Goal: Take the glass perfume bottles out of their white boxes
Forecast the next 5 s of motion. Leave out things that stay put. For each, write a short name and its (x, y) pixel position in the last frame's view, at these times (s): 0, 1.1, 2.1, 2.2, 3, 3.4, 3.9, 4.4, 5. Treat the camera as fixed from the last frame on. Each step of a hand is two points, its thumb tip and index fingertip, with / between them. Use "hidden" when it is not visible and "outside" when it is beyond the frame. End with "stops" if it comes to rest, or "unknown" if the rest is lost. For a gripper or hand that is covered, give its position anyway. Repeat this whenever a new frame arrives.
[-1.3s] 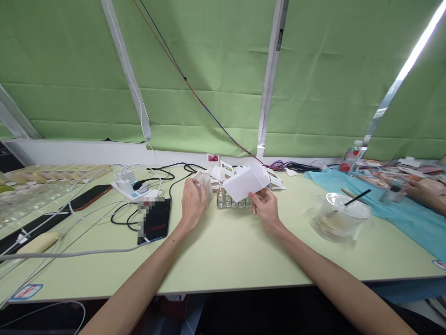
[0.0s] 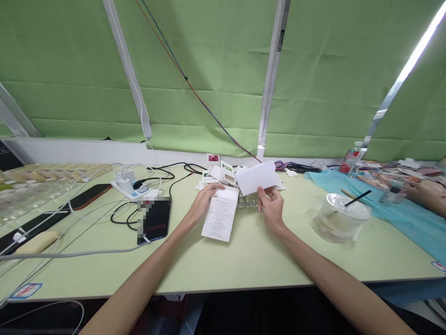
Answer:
white perfume box with dark yellow picture: (220, 215) (222, 225) (216, 225) (216, 225) (217, 225) (217, 225) (220, 224) (228, 217) (231, 215)
white cardboard box insert: (257, 178) (245, 185) (238, 190) (237, 190) (235, 193) (234, 194) (238, 190) stops
left hand: (216, 190)/(225, 191) (221, 195)/(230, 197) (218, 191)/(226, 198) (218, 191)/(226, 198) (222, 190)/(227, 198) (226, 189)/(228, 199) (229, 195)/(229, 191) (235, 208)/(231, 187) (234, 204)/(230, 185)
right hand: (259, 185)/(260, 186) (249, 191)/(249, 189) (242, 197)/(242, 196) (242, 197)/(241, 196) (238, 202)/(239, 200) (238, 202)/(239, 201) (241, 203)/(241, 194) (245, 202)/(247, 188) (247, 200)/(247, 184)

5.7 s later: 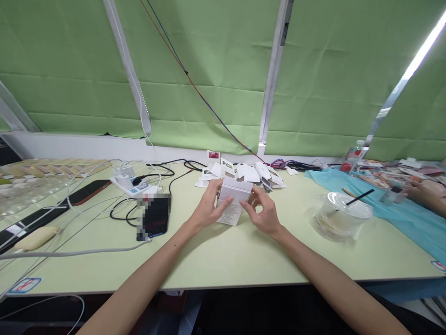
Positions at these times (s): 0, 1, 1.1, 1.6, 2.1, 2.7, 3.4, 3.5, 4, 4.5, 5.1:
left hand: (231, 197)/(229, 184) (231, 196)/(230, 186) (231, 196)/(230, 186) (232, 197)/(231, 187) (219, 185)/(230, 188) (221, 185)/(226, 191) (222, 191)/(227, 192) (222, 191)/(227, 192) (221, 191)/(228, 194) (219, 192)/(228, 195) (223, 191)/(229, 196)
right hand: (243, 202)/(245, 187) (244, 200)/(245, 187) (246, 199)/(245, 188) (249, 197)/(246, 193) (246, 201)/(243, 198) (244, 202)/(241, 199) (243, 202)/(239, 198) (243, 202)/(239, 198) (243, 203)/(239, 199) (242, 204)/(239, 200) (243, 204)/(240, 203)

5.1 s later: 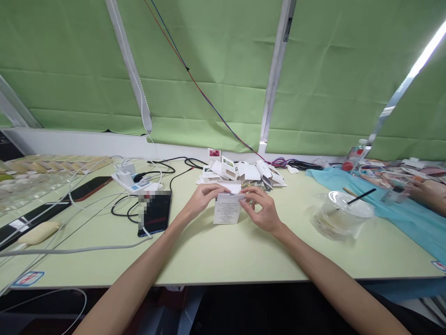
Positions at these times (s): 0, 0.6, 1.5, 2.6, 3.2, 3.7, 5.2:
white perfume box with dark yellow picture: (227, 208) (227, 209) (229, 211) (232, 209) (235, 207) (236, 207) (239, 210)
left hand: (224, 189)/(230, 194) (226, 192)/(230, 196) (231, 204)/(234, 195) (233, 206)/(231, 203) (235, 204)/(233, 201) (235, 204)/(234, 199) (231, 197)/(225, 197)
right hand: (243, 202)/(240, 201) (243, 203)/(239, 201) (245, 206)/(238, 197) (242, 199)/(240, 202) (243, 199)/(243, 203) (243, 198)/(243, 202) (243, 201)/(248, 177)

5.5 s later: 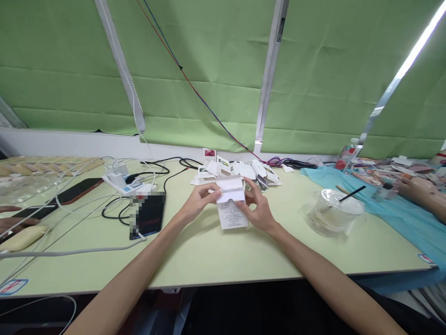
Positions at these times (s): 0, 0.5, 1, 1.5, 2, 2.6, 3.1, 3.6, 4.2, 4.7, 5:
white perfume box with dark yellow picture: (233, 209) (236, 202) (277, 172) (281, 182) (283, 189) (283, 197) stops
white cardboard box insert: (231, 193) (235, 182) (281, 161) hidden hidden hidden hidden hidden hidden hidden hidden
left hand: (222, 192)/(222, 197) (210, 177)/(215, 183) (224, 193)/(224, 196) (227, 198)/(227, 202) (228, 200)/(227, 204) (229, 200)/(228, 205) (229, 202)/(228, 206) (230, 202)/(229, 207) (232, 206)/(229, 211) (230, 210)/(229, 216) (229, 211)/(226, 219)
right hand: (236, 202)/(243, 178) (239, 201)/(249, 177) (276, 175)/(296, 164) (277, 186)/(281, 170) (279, 195)/(277, 180) (276, 201)/(272, 188) (273, 206)/(269, 187) (271, 201)/(267, 186) (265, 183)/(259, 181) (254, 176)/(250, 175) (234, 171)/(233, 171)

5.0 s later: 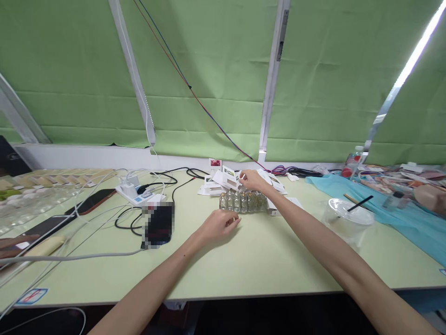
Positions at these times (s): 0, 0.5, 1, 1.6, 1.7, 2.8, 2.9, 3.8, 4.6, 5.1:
white perfume box with green picture: (230, 177) (230, 176) (231, 174) (237, 162) (234, 169) (232, 190) (233, 190) (237, 193) (240, 191) (243, 189)
left hand: (237, 220)/(235, 228) (238, 220)/(234, 229) (238, 219)/(235, 228) (227, 195)/(231, 203) (223, 191)/(229, 197) (231, 197)/(226, 189) (229, 196)/(225, 188) (232, 197)/(222, 180) (230, 196)/(226, 182) (235, 202)/(234, 186)
right hand: (241, 180)/(240, 180) (232, 190)/(230, 187) (231, 178)/(230, 180) (235, 191)/(231, 193) (239, 199)/(233, 201) (254, 205)/(250, 200) (256, 201)/(254, 194) (245, 214)/(241, 195) (249, 205)/(245, 192) (250, 204)/(247, 189)

